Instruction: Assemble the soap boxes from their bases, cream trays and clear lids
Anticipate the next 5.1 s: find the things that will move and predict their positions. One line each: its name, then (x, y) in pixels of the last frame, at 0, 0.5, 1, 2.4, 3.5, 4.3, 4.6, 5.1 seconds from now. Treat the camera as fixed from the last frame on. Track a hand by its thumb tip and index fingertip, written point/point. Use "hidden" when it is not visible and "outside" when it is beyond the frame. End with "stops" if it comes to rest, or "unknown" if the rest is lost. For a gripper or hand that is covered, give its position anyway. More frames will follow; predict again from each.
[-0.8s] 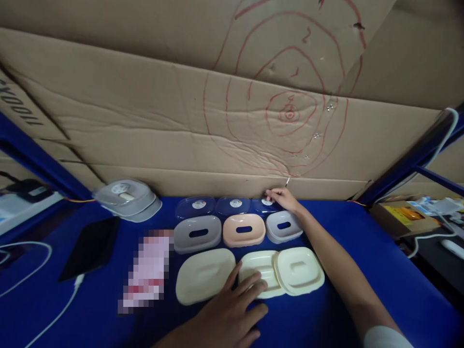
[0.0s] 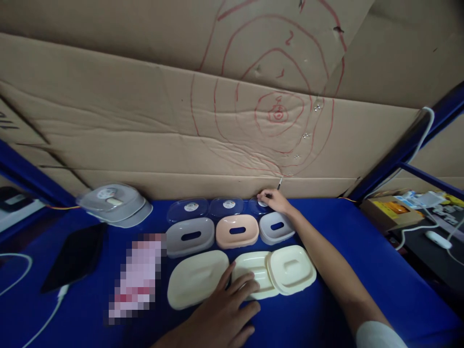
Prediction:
light grey soap box base: (277, 227) (277, 227) (276, 231) (280, 228) (281, 226) (285, 223) (295, 238) (296, 241)
cream tray: (197, 278) (197, 278) (197, 278) (215, 272) (212, 280) (212, 280) (210, 279) (210, 283)
left hand: (249, 326)/(260, 314) (241, 319)/(257, 310) (240, 296)/(254, 279) (221, 288)/(231, 253) (220, 310)/(235, 261) (216, 303)/(235, 265) stops
right hand: (256, 195)/(259, 202) (253, 204)/(253, 204) (279, 249)/(274, 237) (281, 217)/(283, 230) (273, 216)/(269, 216) (278, 230)/(272, 219) (267, 200)/(272, 211) (280, 214)/(282, 222)

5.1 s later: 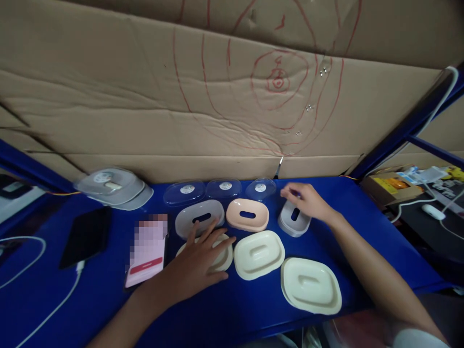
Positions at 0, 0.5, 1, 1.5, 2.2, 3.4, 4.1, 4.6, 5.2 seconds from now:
grey soap box base: (199, 217) (199, 217) (199, 217) (199, 217) (199, 217) (199, 217) (199, 217) (193, 216) (212, 221)
light grey soap box base: (294, 217) (296, 212) (293, 215) (286, 209) (276, 203) (284, 203) stops
cream tray: (214, 255) (207, 256) (193, 256) (198, 260) (198, 260) (198, 260) (199, 257) (179, 246) (181, 236)
clear lid with sticker: (185, 192) (185, 192) (185, 192) (185, 192) (185, 192) (200, 189) stops
clear lid with sticker: (223, 189) (223, 189) (223, 189) (223, 189) (236, 186) stops
clear lid with sticker: (260, 189) (260, 189) (260, 189) (259, 189) (269, 182) stops
left hand: (221, 272)/(235, 241) (231, 270)/(245, 242) (237, 265)/(245, 262) (242, 230)/(242, 201) (242, 206)/(251, 193) (219, 196)/(211, 183) (197, 274)/(194, 237) (196, 260)/(170, 221) (198, 229)/(198, 199)
right hand: (279, 192)/(282, 200) (281, 221)/(286, 227) (299, 215)/(285, 214) (272, 190)/(264, 185) (273, 196)/(275, 182) (278, 190)/(274, 181) (238, 240)/(223, 237) (222, 219)/(213, 214) (235, 242)/(223, 227)

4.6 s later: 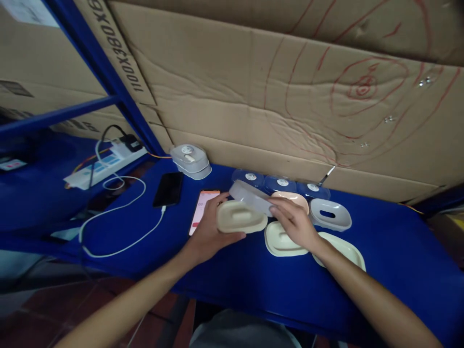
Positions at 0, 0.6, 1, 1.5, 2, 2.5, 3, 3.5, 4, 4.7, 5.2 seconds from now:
grey soap box base: (251, 197) (265, 207) (252, 207) (250, 207) (248, 204) (253, 208) (252, 207) (243, 195) stops
peach soap box base: (291, 201) (291, 201) (291, 201) (291, 201) (291, 201) (291, 201) (291, 201) (291, 201) (284, 204) (284, 214) (272, 213)
cream tray: (241, 217) (246, 209) (249, 206) (246, 206) (245, 203) (253, 207) (250, 206) (243, 194) stops
cream tray: (284, 240) (284, 240) (284, 240) (284, 240) (284, 240) (284, 240) (284, 240) (284, 240) (284, 240) (284, 240) (262, 219)
clear lid with sticker: (248, 178) (248, 178) (248, 178) (246, 180) (246, 179) (259, 204) (254, 204) (245, 191) stops
left hand: (244, 234)/(229, 197) (257, 209)/(253, 185) (241, 196)/(246, 197) (236, 190)/(244, 196) (233, 189)/(242, 194) (240, 189)/(251, 192) (240, 191)/(248, 196) (235, 185)/(243, 185) (242, 198)/(234, 176) (278, 260)/(270, 216) (267, 225)/(263, 201)
right hand: (271, 208)/(264, 201) (276, 232)/(270, 215) (267, 215)/(256, 204) (253, 187)/(247, 175) (256, 179)/(254, 173) (275, 223)/(268, 202) (291, 240)/(286, 211) (283, 247)/(277, 230) (293, 222)/(287, 207) (302, 226)/(292, 217) (291, 232)/(283, 223)

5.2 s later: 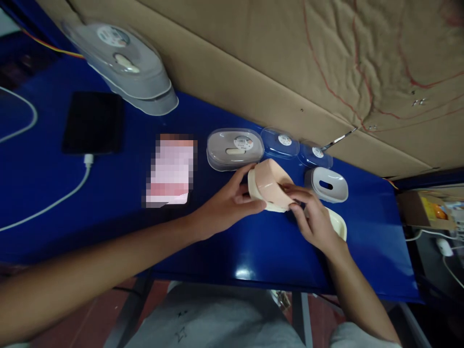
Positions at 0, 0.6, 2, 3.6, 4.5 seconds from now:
peach soap box base: (273, 184) (257, 191) (274, 201) (273, 187) (287, 185)
cream tray: (260, 191) (264, 194) (265, 201) (271, 183) (279, 183)
cream tray: (336, 225) (336, 225) (336, 225) (303, 202) hidden
clear lid with sticker: (281, 142) (279, 141) (270, 200) (269, 179) (285, 179)
left hand: (269, 202)/(261, 165) (257, 184)/(262, 179) (258, 180)/(262, 186) (267, 209)/(269, 163) (277, 197)/(272, 160)
right hand: (291, 207)/(285, 196) (292, 165)/(288, 143) (293, 230)/(300, 195) (291, 218)/(317, 185) unknown

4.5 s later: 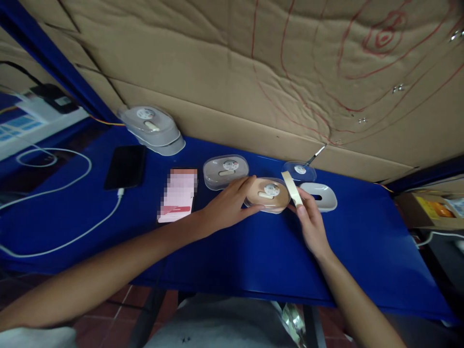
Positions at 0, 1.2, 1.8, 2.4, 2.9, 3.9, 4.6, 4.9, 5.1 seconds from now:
peach soap box base: (267, 195) (270, 188) (260, 184) stops
light grey soap box base: (320, 197) (320, 197) (320, 197) (312, 201) (308, 208) (258, 224) stops
cream tray: (265, 195) (268, 189) (263, 187) (258, 184) stops
cream tray: hidden (297, 195) (281, 205) (250, 219) (250, 219) (255, 219) stops
clear lid with sticker: (269, 191) (271, 183) (264, 180) stops
left hand: (264, 208)/(258, 178) (264, 205)/(270, 175) (273, 238)/(272, 194) (254, 214)/(267, 217) (254, 211)/(266, 213) (246, 197)/(268, 207) (240, 194)/(265, 205) (246, 199)/(263, 206) (245, 197)/(264, 205)

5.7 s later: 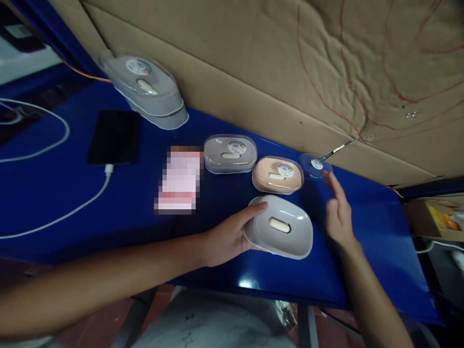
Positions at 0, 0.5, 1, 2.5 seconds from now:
light grey soap box base: (280, 227) (279, 228) (274, 228) (296, 226)
cream tray: (279, 225) (278, 225) (277, 225) (292, 224)
clear lid with sticker: (315, 166) (324, 198) (282, 228) (294, 222)
left hand: (269, 202)/(283, 213) (271, 204)/(282, 213) (272, 212)/(291, 218) (279, 219)/(278, 217)
right hand: (324, 207)/(324, 177) (314, 210)/(327, 181) (271, 260)/(290, 204) (285, 248)/(293, 203)

